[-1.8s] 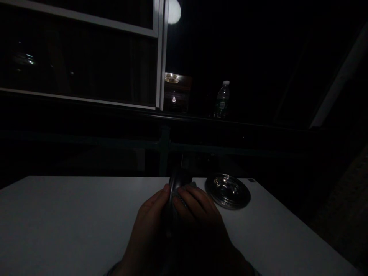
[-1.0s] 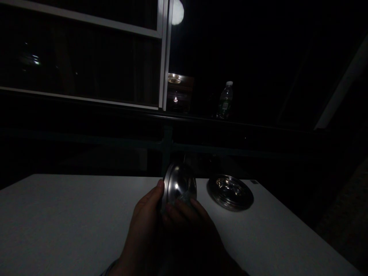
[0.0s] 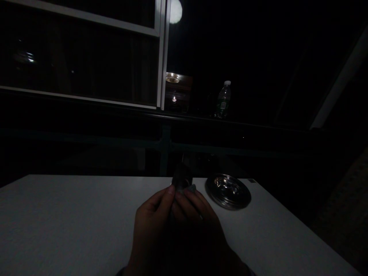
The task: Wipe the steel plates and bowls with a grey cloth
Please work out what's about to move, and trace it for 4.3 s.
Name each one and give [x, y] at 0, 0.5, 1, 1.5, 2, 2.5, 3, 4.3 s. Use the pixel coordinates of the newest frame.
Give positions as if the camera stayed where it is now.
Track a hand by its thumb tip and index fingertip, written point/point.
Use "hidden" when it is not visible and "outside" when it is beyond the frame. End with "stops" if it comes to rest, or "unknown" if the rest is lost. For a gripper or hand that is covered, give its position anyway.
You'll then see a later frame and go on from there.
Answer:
small steel bowl: [182, 186] [186, 202] [187, 203] [188, 203] [185, 209] [185, 199] [189, 206] [192, 207]
grey cloth: [187, 192] [197, 196] [197, 196] [195, 198] [190, 202] [185, 203] [202, 200] [203, 199]
left hand: [177, 189]/[178, 195] [179, 192]/[182, 211] [182, 194]/[183, 212] [185, 196]/[185, 214] [185, 196]/[185, 214] [180, 194]/[181, 208] [183, 196]/[185, 214] [186, 197]/[188, 215]
right hand: [178, 219]/[172, 204] [202, 197]/[193, 181] [203, 197]/[193, 182] [201, 196]/[192, 182] [198, 199]/[189, 185] [182, 211]/[177, 198] [207, 193]/[197, 181] [207, 191]/[196, 181]

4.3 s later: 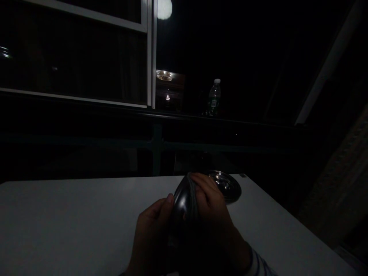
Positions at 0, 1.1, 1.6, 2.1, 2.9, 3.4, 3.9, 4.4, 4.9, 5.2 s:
small steel bowl: [182, 205] [169, 194] [167, 193] [163, 191] [173, 205] [169, 188] [174, 186] [173, 187] [177, 188] [179, 205]
grey cloth: [194, 196] [168, 198] [163, 205] [164, 205] [182, 198] [173, 194] [179, 192] [176, 192] [179, 196] [188, 195]
left hand: [176, 196]/[179, 213] [162, 189]/[167, 194] unknown
right hand: [197, 188]/[187, 179] [164, 217]/[157, 205] [156, 233]/[149, 218] [157, 236]/[147, 220] [188, 194]/[179, 181] [166, 221]/[161, 206] [172, 216]/[167, 203] [170, 214]/[165, 200] [166, 220]/[159, 209] [190, 193]/[181, 182]

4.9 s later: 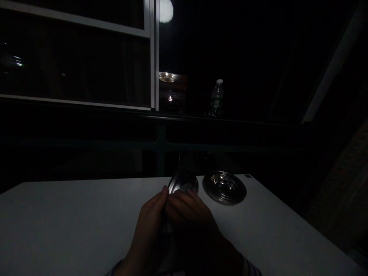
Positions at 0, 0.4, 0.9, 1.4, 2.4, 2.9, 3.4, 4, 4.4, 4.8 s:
small steel bowl: [182, 189] [184, 205] [187, 205] [181, 196] [181, 207] [180, 208] [176, 204] [180, 192] [180, 190] [178, 197]
grey cloth: [184, 195] [192, 195] [195, 196] [180, 197] [191, 197] [187, 198] [182, 199] [177, 199] [176, 199] [185, 194]
left hand: [175, 188]/[174, 203] [181, 194]/[183, 212] [183, 196]/[184, 216] [175, 190]/[174, 211] [183, 222]/[178, 207] [181, 220]/[175, 203] [167, 196]/[168, 197] [171, 187]/[177, 195] [169, 186]/[177, 192] [171, 188]/[178, 201]
right hand: [172, 219]/[165, 208] [195, 193]/[186, 182] [199, 188]/[190, 179] [182, 207]/[176, 195] [197, 195]/[188, 184] [193, 196]/[184, 186] [178, 212]/[173, 199] [173, 219]/[167, 205] [174, 220]/[168, 205] [188, 204]/[182, 189]

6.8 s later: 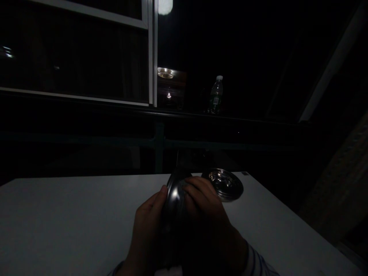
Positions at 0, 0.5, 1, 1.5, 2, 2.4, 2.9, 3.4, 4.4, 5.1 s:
small steel bowl: [175, 197] [173, 193] [177, 197] [176, 194] [175, 189] [172, 187] [178, 187] [179, 194] stops
grey cloth: [183, 193] [180, 194] [185, 192] [183, 193] [176, 198] [175, 193] [175, 196] [178, 195] [175, 199] [177, 194]
left hand: [172, 187]/[173, 205] [170, 186]/[172, 202] [173, 187]/[174, 204] [171, 186]/[175, 200] [169, 184]/[172, 201] [167, 184]/[169, 196] [173, 191]/[173, 206] [173, 194]/[172, 210] [166, 184]/[171, 196] [174, 191]/[179, 201]
right hand: [186, 199]/[179, 192] [185, 200]/[177, 196] [190, 192]/[182, 184] [185, 200]/[178, 193] [174, 212]/[169, 202] [167, 218]/[163, 203] [173, 210]/[169, 196] [176, 208]/[172, 196] [170, 220]/[162, 205] [177, 206]/[173, 193]

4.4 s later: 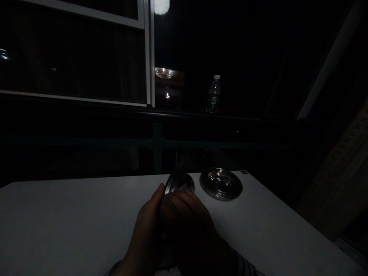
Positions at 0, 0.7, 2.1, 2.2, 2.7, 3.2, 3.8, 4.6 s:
small steel bowl: [177, 190] [177, 193] [179, 197] [178, 193] [178, 195] [175, 188] [177, 187] [179, 198]
grey cloth: [174, 199] [176, 194] [179, 195] [179, 193] [178, 192] [173, 196] [174, 194] [185, 190]
left hand: [165, 185]/[170, 197] [173, 191]/[178, 202] [176, 192]/[181, 208] [176, 189]/[179, 205] [178, 191]/[183, 201] [167, 184]/[171, 198] [167, 186]/[168, 205] [179, 196]/[175, 208]
right hand: [169, 220]/[161, 205] [176, 206]/[172, 194] [184, 197]/[178, 184] [176, 205]/[171, 193] [181, 200]/[175, 187] [167, 218]/[162, 202] [171, 212]/[166, 197] [184, 199]/[178, 186]

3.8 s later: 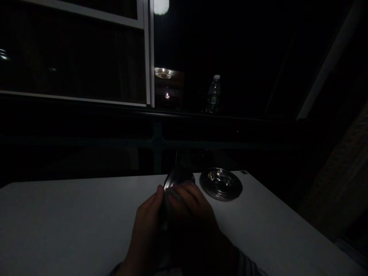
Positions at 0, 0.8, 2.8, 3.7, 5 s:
small steel bowl: [177, 187] [178, 198] [175, 207] [179, 195] [177, 202]
grey cloth: [174, 195] [185, 190] [180, 195] [178, 197] [184, 194]
left hand: [167, 186]/[168, 205] [178, 196]/[174, 208] [180, 216]/[175, 200] [174, 191]/[179, 205] [169, 188]/[168, 215]
right hand: [171, 213]/[166, 197] [184, 200]/[178, 186] [183, 197]/[181, 180] [180, 202]/[176, 187] [187, 196]/[181, 181]

